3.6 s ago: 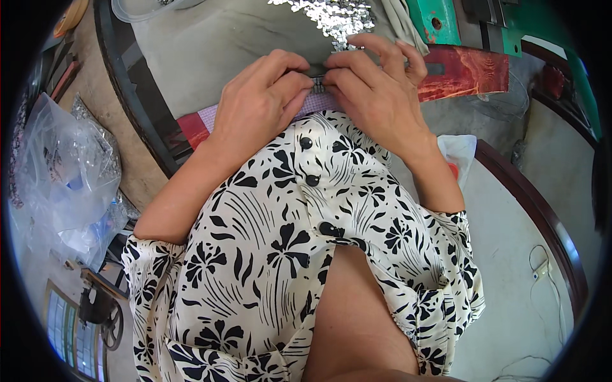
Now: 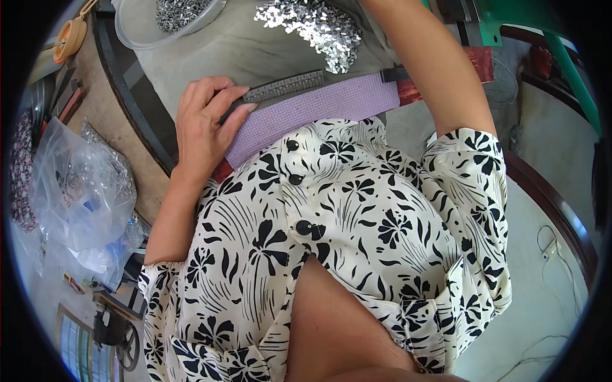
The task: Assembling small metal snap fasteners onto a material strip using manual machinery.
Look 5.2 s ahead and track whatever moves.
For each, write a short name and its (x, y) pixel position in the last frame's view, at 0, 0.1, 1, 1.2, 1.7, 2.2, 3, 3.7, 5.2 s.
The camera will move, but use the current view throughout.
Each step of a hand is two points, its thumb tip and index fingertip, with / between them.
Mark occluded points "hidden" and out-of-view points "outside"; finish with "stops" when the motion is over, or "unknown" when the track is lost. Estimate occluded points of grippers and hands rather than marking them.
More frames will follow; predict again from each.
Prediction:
left hand: (244, 108)/(240, 88) (244, 111)/(240, 92) outside outside outside outside (252, 113)/(244, 92) (243, 98)/(235, 74) (251, 102)/(242, 85)
right hand: outside outside outside outside outside outside (274, 39)/(284, 31) (255, 64)/(265, 54) (251, 77)/(257, 67)

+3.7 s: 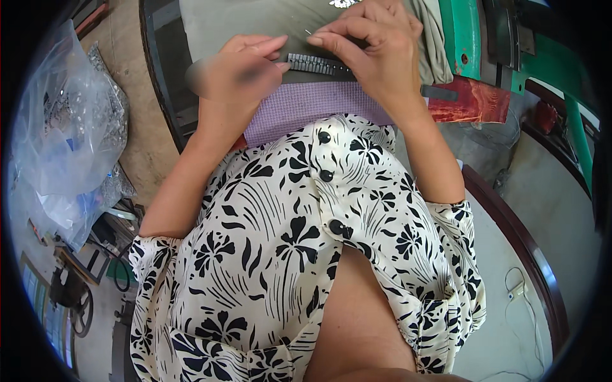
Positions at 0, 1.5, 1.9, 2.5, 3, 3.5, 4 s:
silver metal link band: (323, 65) (323, 65) (307, 65) (312, 67) (321, 64) (336, 66) (336, 66)
left hand: (284, 68)/(286, 41) (288, 76)/(286, 55) (287, 73)/(284, 59) (287, 73)/(286, 60) (292, 73)/(292, 57) (287, 73)/(288, 53) (286, 72)/(287, 53)
right hand: (317, 37)/(329, 32) (300, 50)/(307, 43) (293, 56)/(304, 46) (303, 58)/(307, 48) (315, 53)/(320, 48) (325, 57)/(328, 51) (323, 58)/(330, 52)

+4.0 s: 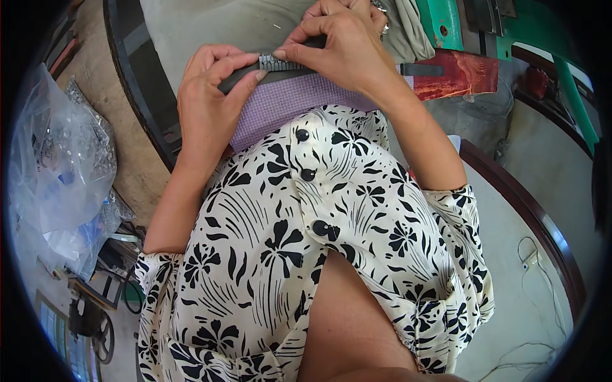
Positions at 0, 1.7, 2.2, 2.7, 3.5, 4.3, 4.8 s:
right hand: (287, 55)/(295, 48) (339, 59)/(340, 51) (344, 54)/(349, 46) (331, 54)/(334, 49) (346, 58)/(347, 49) (347, 61)/(349, 55) (340, 58)/(340, 51)

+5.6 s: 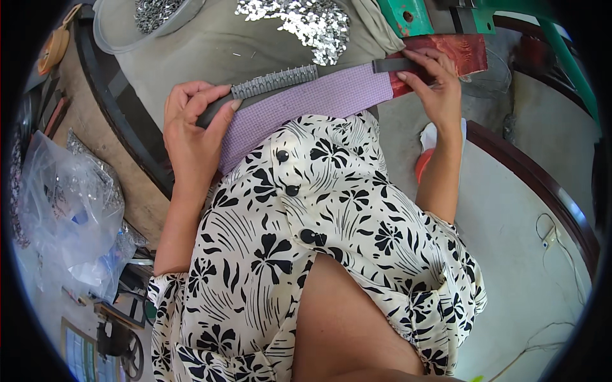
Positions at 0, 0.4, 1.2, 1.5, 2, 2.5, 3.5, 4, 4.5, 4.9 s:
flat steel strip: (404, 64) (376, 74) (277, 82) (277, 82) (277, 83) (277, 82) (286, 89) (281, 82) (319, 31) (319, 34)
left hand: (230, 106)/(222, 89) (219, 90)/(214, 93) (235, 97)/(225, 101) (234, 100)/(220, 107) (235, 100)/(224, 104) (235, 97)/(225, 96) (239, 114)/(238, 100) (244, 103)/(235, 85) stops
right hand: (401, 74)/(408, 53) (377, 91)/(382, 64) (299, 87)/(289, 63) (311, 78)/(306, 52) (314, 89)/(310, 62) (312, 77)/(314, 62) (321, 89)/(318, 72) (310, 86)/(301, 65) (344, 47)/(346, 29) (329, 82)/(328, 60)

